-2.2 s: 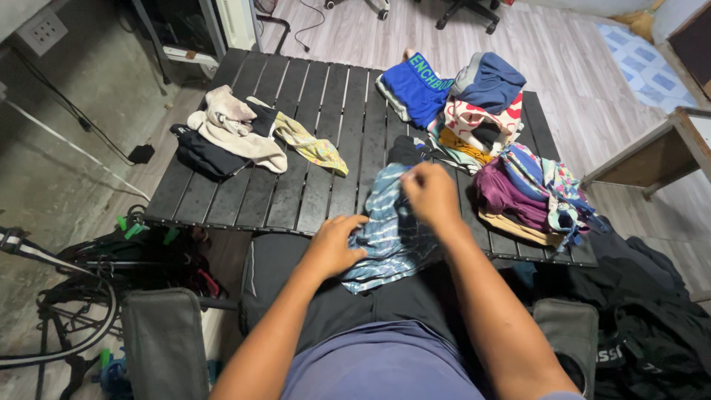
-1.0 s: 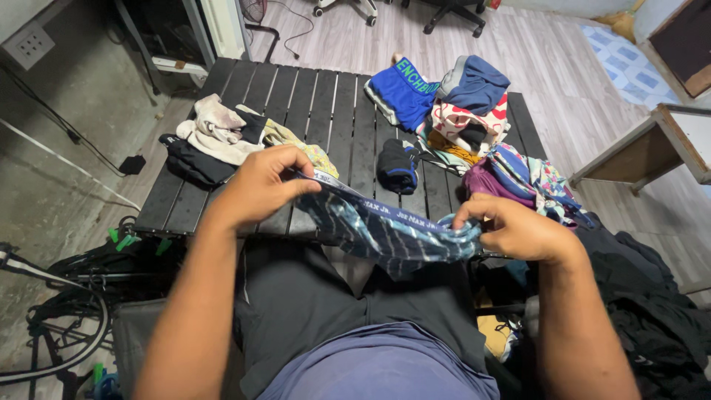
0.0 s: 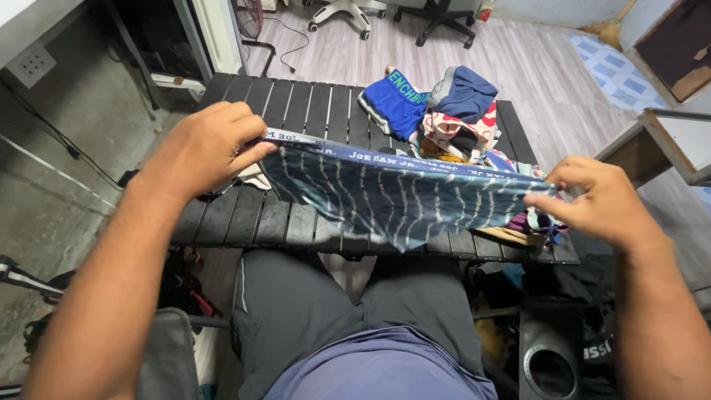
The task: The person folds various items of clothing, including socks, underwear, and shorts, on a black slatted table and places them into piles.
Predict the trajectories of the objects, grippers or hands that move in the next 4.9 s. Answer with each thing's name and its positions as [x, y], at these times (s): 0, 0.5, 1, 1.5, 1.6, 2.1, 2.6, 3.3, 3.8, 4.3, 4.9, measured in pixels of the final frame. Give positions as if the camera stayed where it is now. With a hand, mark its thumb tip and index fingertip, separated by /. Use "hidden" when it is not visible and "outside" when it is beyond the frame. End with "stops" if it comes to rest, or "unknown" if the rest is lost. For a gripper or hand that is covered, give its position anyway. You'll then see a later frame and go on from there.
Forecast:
blue striped briefs: [400, 194] [420, 199] [396, 208] [411, 204] [404, 203] [376, 226] [396, 185] [386, 133] [455, 71] [516, 47] [528, 78]
left hand: [270, 149]/[253, 140] [319, 144]/[319, 120] [404, 154]/[419, 150] [381, 242]/[383, 201] [376, 230]/[383, 202] [361, 228]/[386, 210] [346, 205]/[355, 190] [364, 153]/[376, 135] [378, 148]/[388, 129] [448, 106]/[466, 83] [455, 112]/[456, 102]
right hand: [532, 203]/[549, 192] [513, 162]/[509, 155] [398, 204]/[412, 168] [454, 180]/[457, 132] [454, 179]/[458, 134] [397, 237]/[384, 155] [426, 154]/[420, 156] [391, 159]/[399, 150] [476, 97]/[478, 84] [540, 61]/[526, 54] [546, 88]/[533, 87]

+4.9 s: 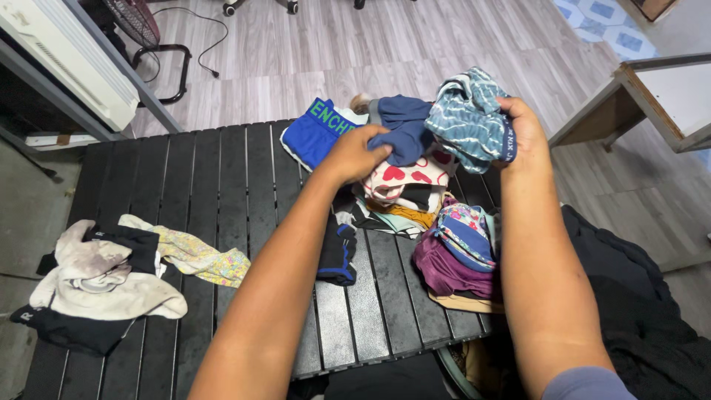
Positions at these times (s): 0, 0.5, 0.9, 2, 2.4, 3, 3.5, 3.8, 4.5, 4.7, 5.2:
blue striped briefs: [470, 120] [426, 138] [418, 192] stops
navy underwear with grey waistband: [400, 128] [360, 99] [401, 101] [383, 140] [402, 149] stops
black, grey and blue sock bundle: [338, 250] [338, 250] [338, 250] [330, 251] [298, 256] [289, 150] [314, 123] [326, 130] stops
yellow floral underwear: [200, 256] [200, 256] [200, 256] [200, 256] [200, 256] [200, 256] [200, 256] [210, 253] [263, 276] [266, 273] [263, 301]
left hand: [389, 155]/[389, 137] [337, 102]/[343, 86] [371, 75]/[379, 52] [342, 274]/[324, 232] [302, 273]/[281, 234] [276, 292]/[267, 275] [245, 290]/[237, 273] [236, 280]/[234, 270] [190, 306]/[170, 294] [191, 298]/[180, 287] [188, 354]/[188, 340]
right hand: [499, 99]/[483, 96] [447, 111]/[437, 110] [441, 104]/[468, 91] [373, 152]/[378, 120] [300, 293]/[296, 247] [279, 171]/[280, 142] [285, 168]/[291, 130] [264, 231]/[237, 205] [309, 252]/[312, 234] [314, 247]/[316, 239] [317, 253]/[316, 248]

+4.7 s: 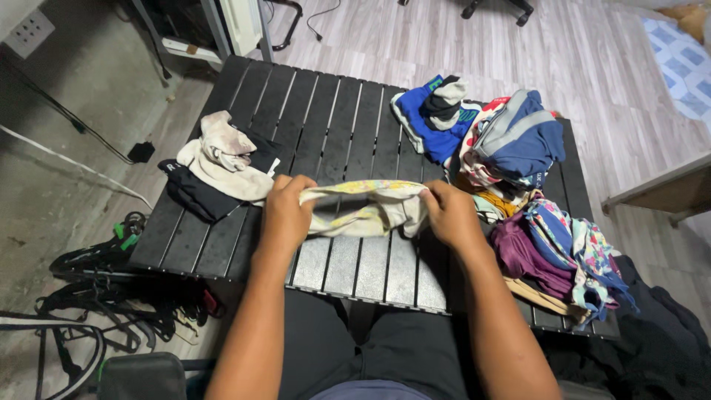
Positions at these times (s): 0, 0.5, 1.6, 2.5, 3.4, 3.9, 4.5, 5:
yellow floral underwear: [364, 207] [363, 225] [344, 222] [345, 212] [353, 208] [352, 205] [371, 202] [376, 156]
left hand: [315, 198]/[313, 183] [332, 226]/[331, 217] [282, 210]/[297, 200] [267, 207]/[265, 200] [265, 198]/[268, 183] [252, 207]/[240, 187] [279, 204]/[299, 198] [247, 130]/[244, 122]
right hand: [423, 194]/[424, 189] [422, 200]/[421, 197] [384, 233]/[382, 222] [427, 199]/[433, 184] [447, 202]/[453, 193] [459, 202]/[462, 196] [457, 192]/[454, 157] [500, 155]/[503, 138]

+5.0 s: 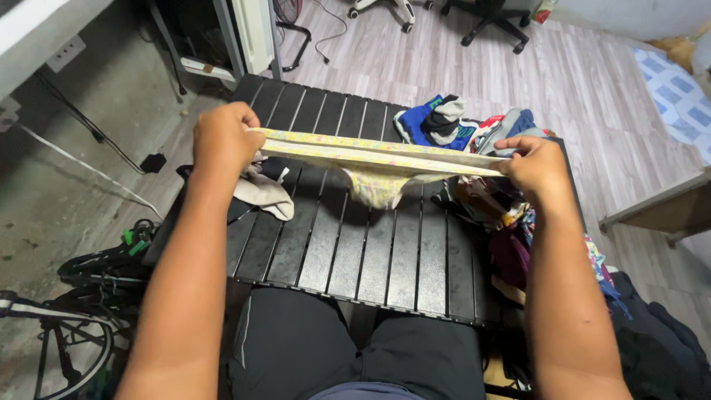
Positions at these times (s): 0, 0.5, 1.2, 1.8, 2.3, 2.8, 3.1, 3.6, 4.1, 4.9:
yellow floral underwear: [378, 164] [396, 159] [386, 155] [385, 154] [407, 181] [384, 196] [382, 201] [393, 195] [386, 217] [396, 215]
left hand: [257, 136]/[254, 128] [286, 108]/[299, 106] [292, 103]/[294, 95] [327, 111]/[328, 100] [396, 157]/[400, 119] [374, 175]/[394, 163] [373, 175]/[397, 163] [360, 206]/[371, 194] [363, 223]/[360, 197] [378, 236]/[377, 225]
right hand: [495, 165]/[497, 149] [501, 137]/[497, 122] [506, 149]/[501, 132] [460, 123]/[461, 112] [416, 164]/[413, 121] [408, 216]/[389, 171] [397, 239]/[377, 211] [401, 218]/[400, 198] [398, 223]/[408, 221] [395, 264]/[395, 222]

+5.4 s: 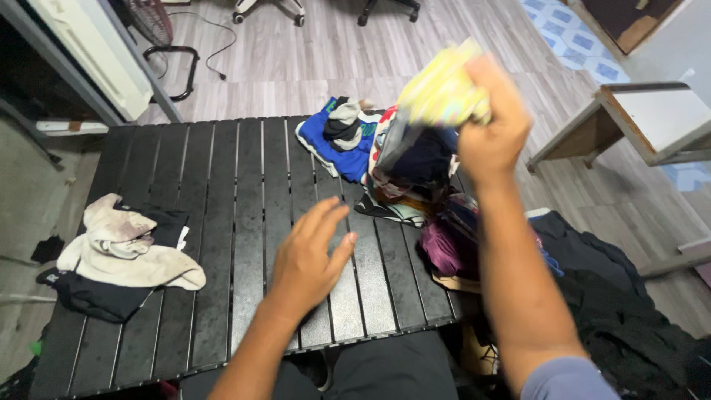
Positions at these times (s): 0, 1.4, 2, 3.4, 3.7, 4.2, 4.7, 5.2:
navy underwear with grey waistband: [420, 147] [420, 147] [418, 165] [375, 244] [327, 275] [235, 321] [218, 277] [159, 302]
yellow floral underwear: [444, 91] [400, 130] [410, 126] [370, 192] [319, 218] [206, 266] [198, 279] [209, 262]
stack of clothes with red heart print: [405, 183] [405, 183] [404, 173] [372, 237] [329, 251] [233, 287] [220, 297] [222, 290]
left hand: [352, 238]/[344, 211] [154, 262]/[89, 244] [379, 163]/[348, 166] [345, 234]/[348, 225] [303, 268]/[293, 250] [239, 323]/[216, 297] [202, 315]/[199, 307] [212, 292]/[233, 279]
right hand: [470, 104]/[470, 71] [334, 173]/[346, 144] [423, 132]/[439, 140] [384, 201]/[416, 203] [334, 224]/[374, 210] [235, 257]/[272, 212] [208, 316]/[204, 250] [256, 352]/[209, 273]

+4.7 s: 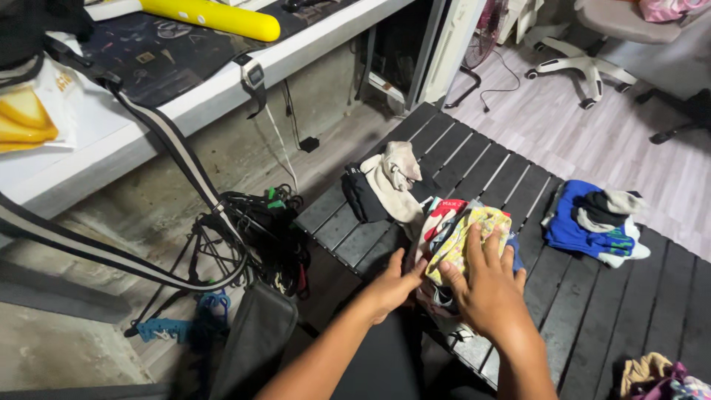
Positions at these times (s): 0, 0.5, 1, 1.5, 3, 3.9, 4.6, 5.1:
navy underwear with grey waistband: [512, 253] [482, 234] [466, 253] hidden hidden hidden hidden hidden
yellow floral underwear: [472, 239] [513, 239] [480, 195] hidden hidden hidden hidden hidden
stack of clothes with red heart print: [453, 261] [473, 259] [448, 226] [162, 10] [192, 22] hidden hidden hidden
stack of purple and floral clothes: [661, 380] [661, 380] [661, 380] [661, 380] [661, 380] [661, 380] outside [649, 356]
left hand: [423, 259]/[402, 249] [450, 252]/[459, 256] [428, 233]/[408, 217] [127, 9]/outside [190, 34]/outside [421, 221]/[422, 181] outside/[639, 369] [640, 345]/[636, 327]
right hand: [442, 265]/[475, 223] [456, 320]/[487, 243] [434, 270]/[466, 198] [154, 31]/outside [428, 177]/[437, 159] [427, 225]/[440, 185] outside [615, 369]/[632, 344]

